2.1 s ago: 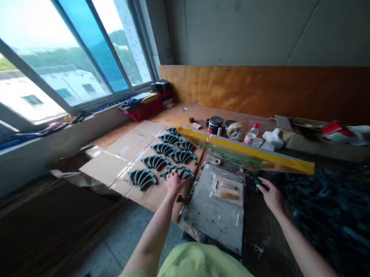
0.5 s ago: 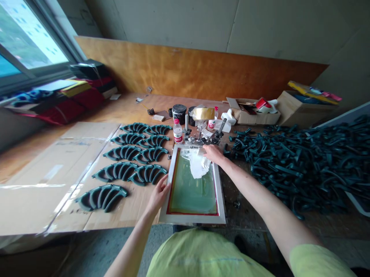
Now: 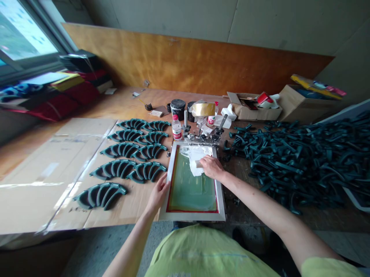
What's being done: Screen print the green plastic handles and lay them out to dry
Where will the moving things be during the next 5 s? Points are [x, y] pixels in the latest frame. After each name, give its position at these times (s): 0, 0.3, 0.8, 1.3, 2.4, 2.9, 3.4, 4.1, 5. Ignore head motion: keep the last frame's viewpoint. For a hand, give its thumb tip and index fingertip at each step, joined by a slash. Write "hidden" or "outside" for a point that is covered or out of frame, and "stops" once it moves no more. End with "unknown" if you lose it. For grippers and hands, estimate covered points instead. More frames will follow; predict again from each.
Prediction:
screen printing frame: [194, 182] [194, 181] [193, 182] [197, 131] [184, 132] [193, 130] [195, 171] [194, 181] [199, 175]
small squeegee: [199, 164] [206, 165] [202, 147] hidden hidden hidden [202, 136] [204, 166] [202, 138]
green plastic handle: hidden hidden hidden [203, 167] hidden [155, 199] stops
green plastic handle: hidden hidden hidden hidden [233, 155] [201, 167] hidden hidden hidden
left hand: [170, 182]/[168, 175] [171, 181]/[168, 174] [169, 179]/[165, 171] [152, 129]/[164, 134] unknown
right hand: [205, 165]/[202, 166] [206, 166]/[204, 168] [202, 152]/[197, 141] [208, 168]/[208, 161] [230, 154]/[228, 155] [196, 162]/[193, 160] [219, 154]/[218, 150] [209, 167]/[204, 170] [216, 139]/[216, 132]

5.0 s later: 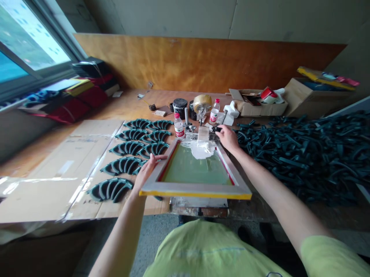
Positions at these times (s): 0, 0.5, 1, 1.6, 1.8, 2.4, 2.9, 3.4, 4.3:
screen printing frame: [197, 167] [200, 125] [200, 125] [200, 125] [200, 125] [198, 133] [195, 177] [194, 176] [199, 139]
small squeegee: [203, 135] hidden hidden hidden hidden hidden [201, 143] [205, 163] [204, 132]
green plastic handle: hidden [200, 162] [145, 201] [152, 196] [149, 198] stops
green plastic handle: hidden hidden [260, 166] [230, 155] [202, 165] [202, 163] hidden hidden [205, 162]
left hand: [155, 155]/[167, 157] [180, 160]/[184, 164] [145, 198]/[149, 206] [149, 173]/[150, 180] [152, 138]/[158, 140] [152, 128]/[160, 136] [170, 179]/[167, 173] [170, 180]/[170, 176] [151, 131]/[163, 138]
right hand: [216, 135]/[216, 128] [202, 167]/[202, 165] [260, 159]/[257, 159] [228, 159]/[228, 151] [204, 166]/[200, 162] [206, 167]/[200, 162] [204, 145]/[201, 137] [210, 164]/[207, 167] [217, 151]/[217, 147]

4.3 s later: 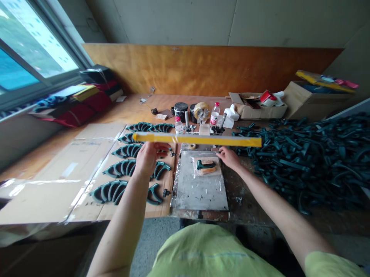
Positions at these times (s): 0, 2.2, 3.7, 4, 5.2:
screen printing frame: [198, 141] [194, 169] [195, 179] [197, 148] [202, 127]
small squeegee: [204, 130] [204, 130] [205, 138] [205, 134] [205, 134]
green plastic handle: hidden hidden hidden [205, 165] [138, 210]
left hand: [152, 134]/[164, 140] [157, 156]/[167, 159] [165, 171]/[167, 168] [153, 138]/[165, 142] [140, 208]/[147, 215]

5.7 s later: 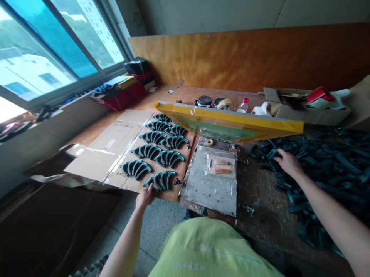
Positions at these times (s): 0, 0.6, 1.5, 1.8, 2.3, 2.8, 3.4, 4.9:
screen printing frame: [224, 125] [224, 125] [210, 165] [207, 177] [207, 177] [207, 178] [222, 125] [236, 123]
small squeegee: [224, 132] [224, 132] [224, 132] [221, 143] [222, 163] [221, 150] hidden hidden
green plastic handle: hidden [216, 166] hidden hidden hidden hidden [219, 164] [146, 188]
left hand: [154, 183]/[153, 194] [171, 134]/[174, 139] [176, 143]/[181, 148] [185, 169]/[182, 162] [184, 169]/[184, 165] [183, 168]/[183, 163] [174, 116]/[185, 125] [147, 184]/[147, 192]

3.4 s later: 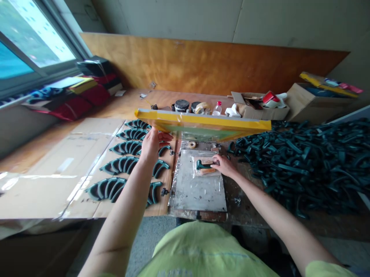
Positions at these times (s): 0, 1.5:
screen printing frame: [202, 127] [214, 124]
green plastic handle: [205, 165] [127, 208]
left hand: [156, 123]/[167, 131] [128, 204]/[129, 213]
right hand: [214, 165]/[213, 159] [255, 164]/[255, 158]

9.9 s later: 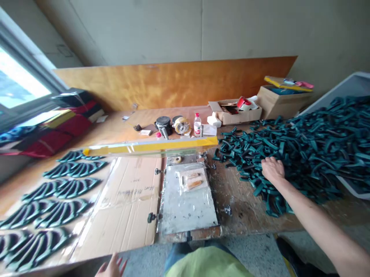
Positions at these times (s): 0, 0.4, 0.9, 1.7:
screen printing frame: [159, 147] [159, 147] [159, 147] [177, 199]
green plastic handle: [267, 163] [203, 173] [188, 180] hidden
right hand: [266, 165]/[263, 164] [205, 176]/[202, 172] [188, 183]/[184, 179] [189, 161]/[185, 152]

